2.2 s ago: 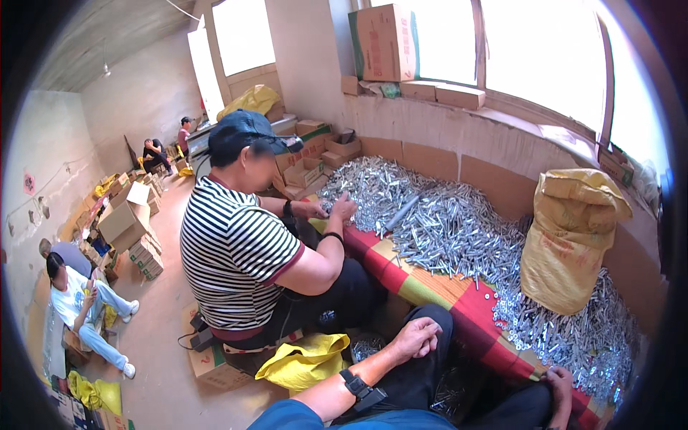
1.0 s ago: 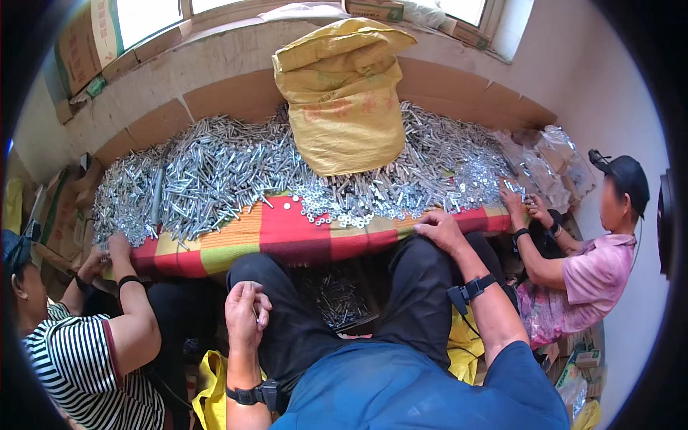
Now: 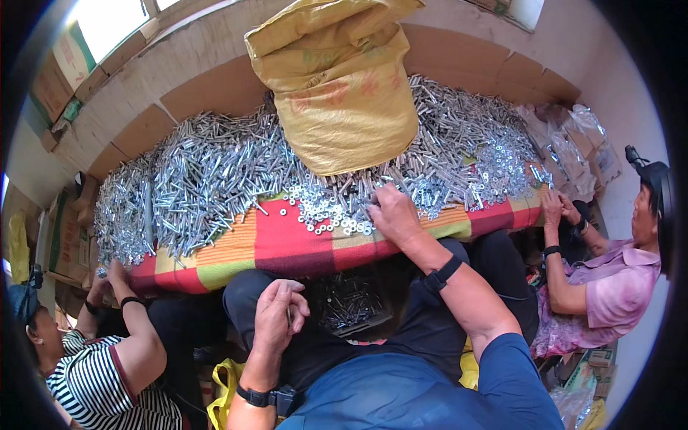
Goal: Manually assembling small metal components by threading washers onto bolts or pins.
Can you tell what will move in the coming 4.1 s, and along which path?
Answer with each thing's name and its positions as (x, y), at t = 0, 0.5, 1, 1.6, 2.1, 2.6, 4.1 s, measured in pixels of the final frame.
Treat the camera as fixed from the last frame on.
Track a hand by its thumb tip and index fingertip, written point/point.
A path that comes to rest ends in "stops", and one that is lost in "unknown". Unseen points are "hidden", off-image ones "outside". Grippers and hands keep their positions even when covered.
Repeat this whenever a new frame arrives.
steel bolt: (289, 315) (307, 307) (311, 304) (322, 316) (330, 297) (333, 294) (330, 290)
metal sleeve: hidden (357, 234) (321, 287) (328, 312) (337, 294) (341, 291) (337, 287)
left hand: (282, 282)/(300, 288) (299, 276)/(320, 282) (298, 274)/(326, 283) (317, 284)/(330, 300) (325, 292)/(336, 310) (324, 291)/(334, 305) (321, 287)/(332, 301)
right hand: (373, 206)/(379, 201) (362, 240)/(358, 235) (331, 280)/(328, 282) (335, 305)/(333, 307) (346, 290)/(341, 291) (381, 222)/(386, 221) (386, 232)/(385, 230)

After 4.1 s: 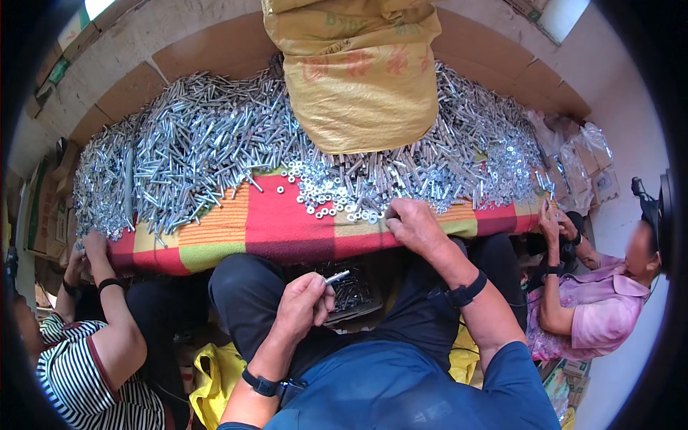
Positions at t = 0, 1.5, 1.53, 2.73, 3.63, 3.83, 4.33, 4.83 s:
metal sleeve: hidden hidden hidden hidden hidden hidden (353, 199) (339, 248)
small steel nut: hidden hidden hidden (338, 270) (342, 280) (350, 284) hidden hidden
left hand: (319, 277)/(330, 293) (311, 272)/(323, 287) (310, 272)/(323, 288) (313, 272)/(324, 288) (319, 277)/(327, 294) (325, 279)/(336, 296) (316, 273)/(333, 289) (305, 268)/(327, 278)
right hand: (392, 221)/(390, 218) (357, 219)/(362, 213) (357, 219)/(363, 213) (342, 267)/(342, 270) (345, 276)/(350, 282) (358, 243)/(362, 240) (366, 202)/(369, 193) (353, 243)/(350, 242)

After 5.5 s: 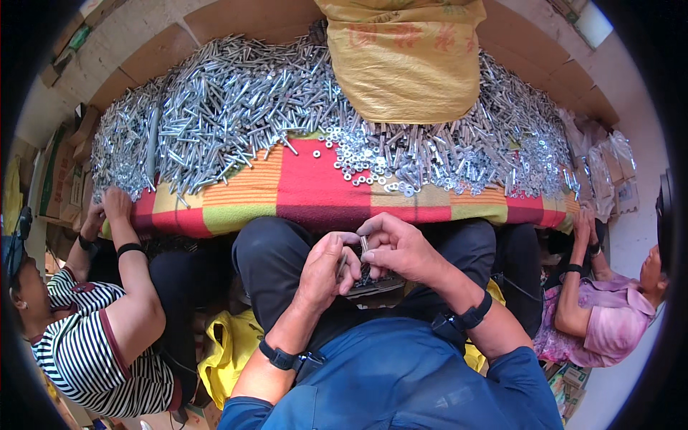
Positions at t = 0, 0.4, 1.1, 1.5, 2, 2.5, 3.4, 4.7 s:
steel bolt: (341, 266) (343, 267) (348, 271) (358, 252) (355, 250) (359, 248) (362, 258) hidden
metal sleeve: (364, 244) (359, 247) (358, 258) (371, 246) (379, 254) (379, 232) (370, 257) hidden
left hand: (334, 234)/(357, 240) (338, 234)/(361, 240) (342, 236)/(363, 243) (348, 244)/(357, 250) (346, 244)/(353, 246) (349, 245)/(355, 240) (351, 246)/(362, 268) unknown
right hand: (369, 256)/(358, 240) (366, 243)/(361, 234) (363, 257)/(358, 249) (376, 246)/(375, 240) (384, 261)/(377, 246) (380, 236)/(373, 221) (382, 252)/(380, 250) (413, 199)/(411, 195)

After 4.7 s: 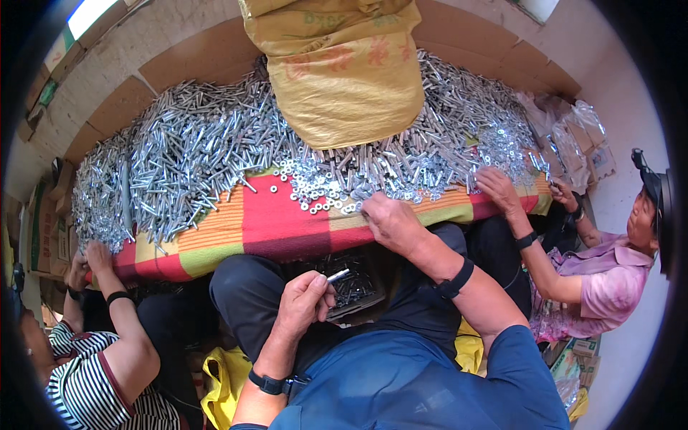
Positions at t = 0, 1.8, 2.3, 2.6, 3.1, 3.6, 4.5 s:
right hand: (373, 216)/(370, 212) (336, 257)/(334, 256) (339, 260)/(334, 262) (339, 263)/(335, 256) (345, 214)/(351, 208) (352, 213)/(356, 207) (336, 266)/(332, 259)

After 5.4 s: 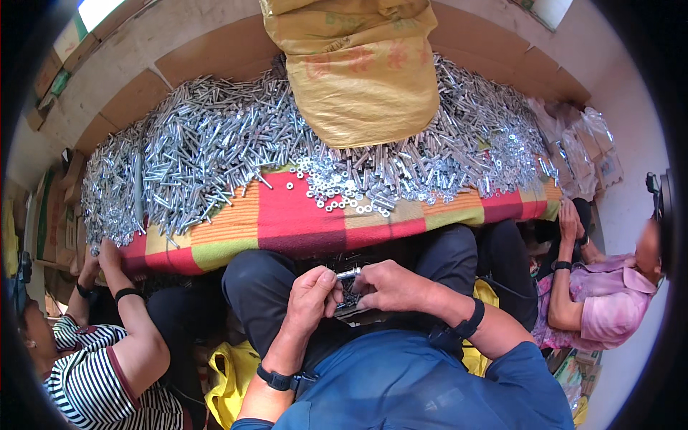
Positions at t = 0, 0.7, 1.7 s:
left hand: (329, 270)/(338, 287) (337, 277)/(339, 288) (235, 270)/(247, 272)
right hand: (362, 298)/(358, 285) (358, 265)/(363, 277) (453, 223)/(458, 225)

